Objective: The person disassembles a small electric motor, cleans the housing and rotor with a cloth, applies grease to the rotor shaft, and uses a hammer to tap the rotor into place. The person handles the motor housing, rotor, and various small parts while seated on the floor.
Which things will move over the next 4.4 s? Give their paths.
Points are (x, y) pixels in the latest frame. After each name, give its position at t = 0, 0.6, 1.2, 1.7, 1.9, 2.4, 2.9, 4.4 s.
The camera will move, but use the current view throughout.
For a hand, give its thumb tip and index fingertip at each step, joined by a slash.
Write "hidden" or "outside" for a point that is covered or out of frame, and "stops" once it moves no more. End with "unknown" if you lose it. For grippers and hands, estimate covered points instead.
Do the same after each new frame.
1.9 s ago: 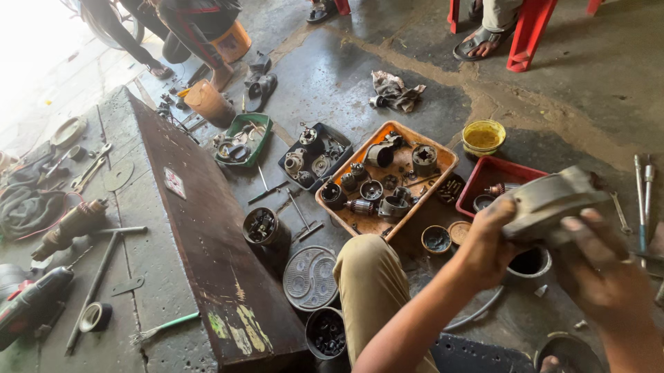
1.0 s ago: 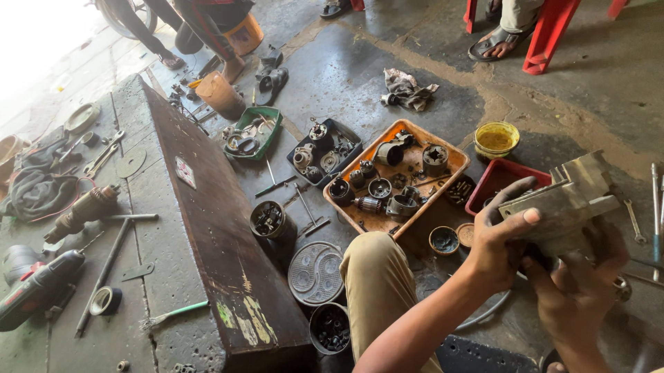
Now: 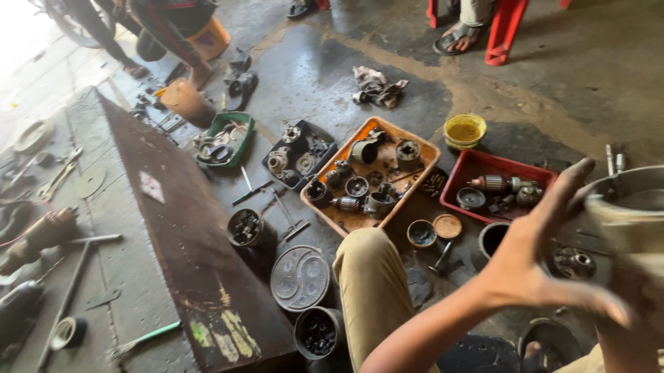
grey metal motor housing: (633, 216) (572, 205) (560, 199) (553, 204) (541, 201) (615, 203) (573, 218) (470, 171)
left hand: (618, 318)/(560, 170) (589, 249)/(542, 181) (570, 228)/(530, 174) (552, 251)/(519, 173) (553, 239)/(512, 168) (582, 213)/(582, 167) (528, 216)/(574, 195) (418, 181)/(511, 145)
right hand: (596, 252)/(605, 227) (568, 250)/(571, 230) (548, 245)/(551, 230) (541, 245)/(546, 235) (533, 254)/(529, 243) (633, 265)/(645, 246) (568, 266)/(586, 252) (588, 283)/(574, 246)

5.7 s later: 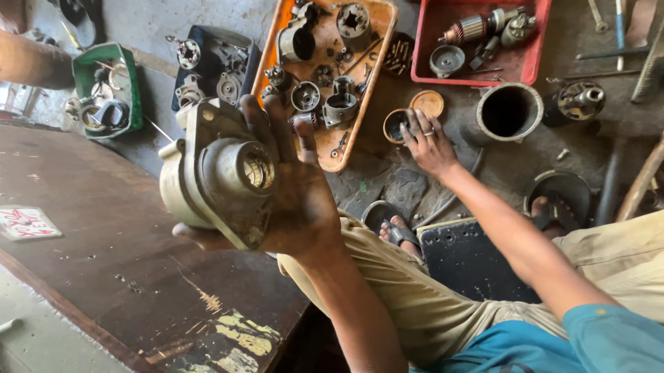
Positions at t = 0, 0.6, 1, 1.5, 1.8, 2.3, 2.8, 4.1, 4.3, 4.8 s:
grey metal motor housing: (220, 171) (220, 168) (221, 167) (217, 165) (218, 165) (218, 163) (220, 159) (435, 88) (449, 92) (443, 97)
left hand: (190, 248)/(228, 118) (191, 242)/(233, 117) (188, 236)/(218, 122) (181, 233)/(215, 125) (180, 231)/(215, 123) (181, 229)/(217, 124) (190, 229)/(220, 123) (382, 119)/(403, 68) (373, 128)/(445, 50) (353, 131)/(460, 54)
right hand: (411, 140)/(404, 123) (394, 125)/(390, 122) (394, 125)/(394, 130) (399, 131)/(394, 107) (401, 128)/(399, 115) (401, 126)/(409, 105) (405, 124)/(419, 104) (519, 132)/(498, 119) (502, 161)/(492, 133) (469, 201)/(497, 143)

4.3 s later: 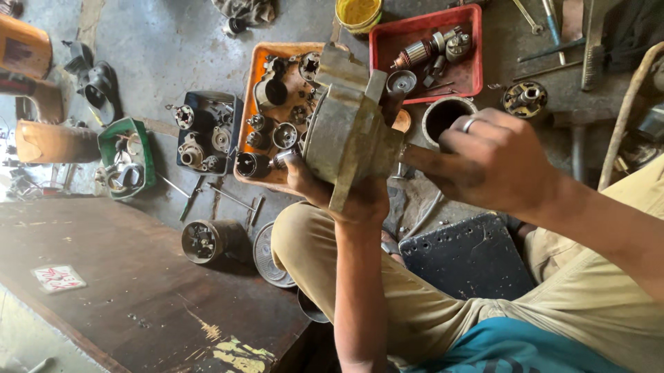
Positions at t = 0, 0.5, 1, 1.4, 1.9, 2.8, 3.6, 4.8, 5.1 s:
grey metal motor housing: (351, 124) (347, 130) (341, 130) (344, 117) (344, 119) (198, 197) (182, 211) (393, 136) (427, 135)
left hand: (289, 164)/(345, 92) (278, 168)/(354, 94) (278, 178)/(367, 88) (350, 108)/(371, 76) (344, 118)/(363, 85) (224, 234)/(225, 181) (211, 245)/(216, 203) (458, 220)/(318, 131) (470, 208)/(367, 120)
right hand: (428, 170)/(399, 151) (407, 209)/(397, 159) (396, 259)/(380, 161) (426, 259)/(380, 165) (462, 243)/(378, 176) (394, 165)/(381, 143) (370, 147)/(362, 145) (517, 174)/(501, 132) (480, 192)/(453, 161)

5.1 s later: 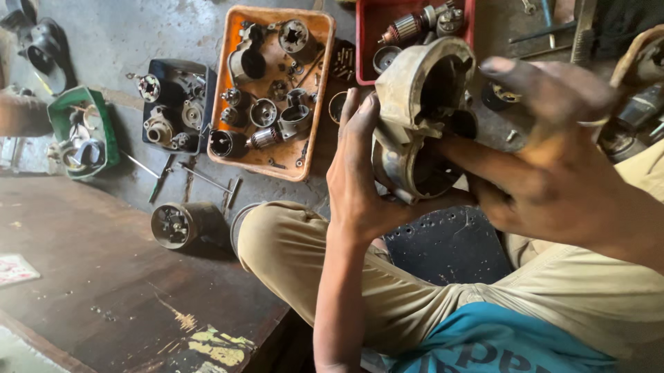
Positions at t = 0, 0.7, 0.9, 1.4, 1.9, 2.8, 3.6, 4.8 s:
grey metal motor housing: (423, 119) (419, 130) (420, 132) (411, 137) (416, 133) (426, 131) (414, 135) (335, 150)
left hand: (463, 198)/(360, 100) (461, 199)/(362, 122) (453, 190)/(366, 128) (450, 199)/(358, 126) (449, 197)/(357, 123) (462, 207)/(369, 110) (442, 193)/(359, 123) (338, 192)/(362, 113)
right hand: (471, 180)/(448, 147) (464, 200)/(428, 164) (450, 197)/(419, 178) (436, 215)/(407, 156) (440, 159)/(425, 136) (447, 159)/(425, 160) (433, 184)/(406, 159) (498, 219)/(470, 162)

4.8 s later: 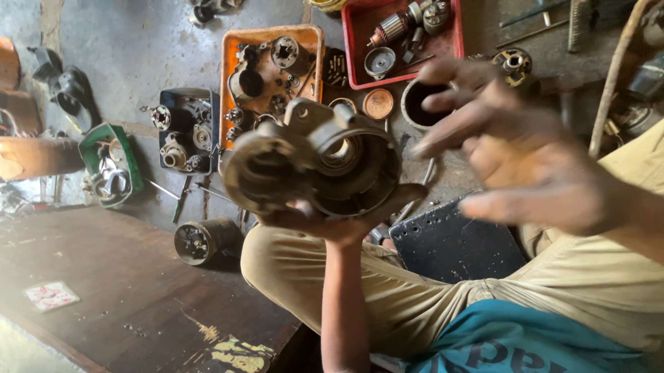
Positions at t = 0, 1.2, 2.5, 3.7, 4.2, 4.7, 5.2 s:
grey metal motor housing: (313, 164) (302, 147) (322, 144) (273, 157) (175, 208) (188, 205) (183, 207)
left hand: (319, 203)/(338, 124) (289, 169)/(337, 118) (278, 176)/(341, 119) (226, 210)/(278, 131) (171, 271)/(191, 182) (179, 258)/(200, 184) (179, 246)/(200, 187)
right hand: (473, 216)/(434, 164) (419, 243)/(321, 181) (392, 256)/(338, 198) (455, 117)/(433, 112) (373, 150)/(370, 118) (363, 124)/(358, 116) (348, 120)/(338, 114)

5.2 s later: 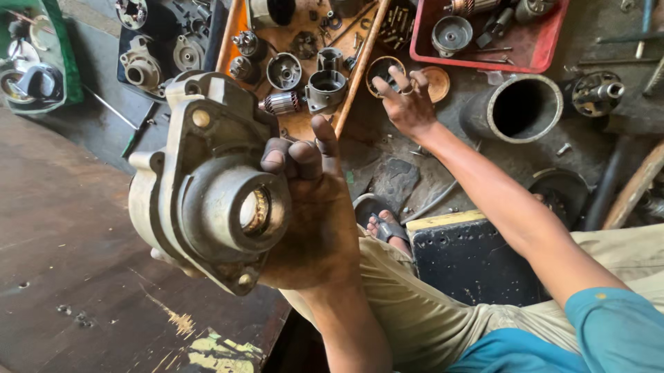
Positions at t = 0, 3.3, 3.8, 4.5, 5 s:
grey metal motor housing: (210, 181) (541, 115) stops
dirty whitish cloth rag: hidden hidden outside (653, 310) (576, 209)
right hand: (384, 92)/(375, 81) outside outside (618, 215)/(663, 128) (526, 262)/(537, 164)

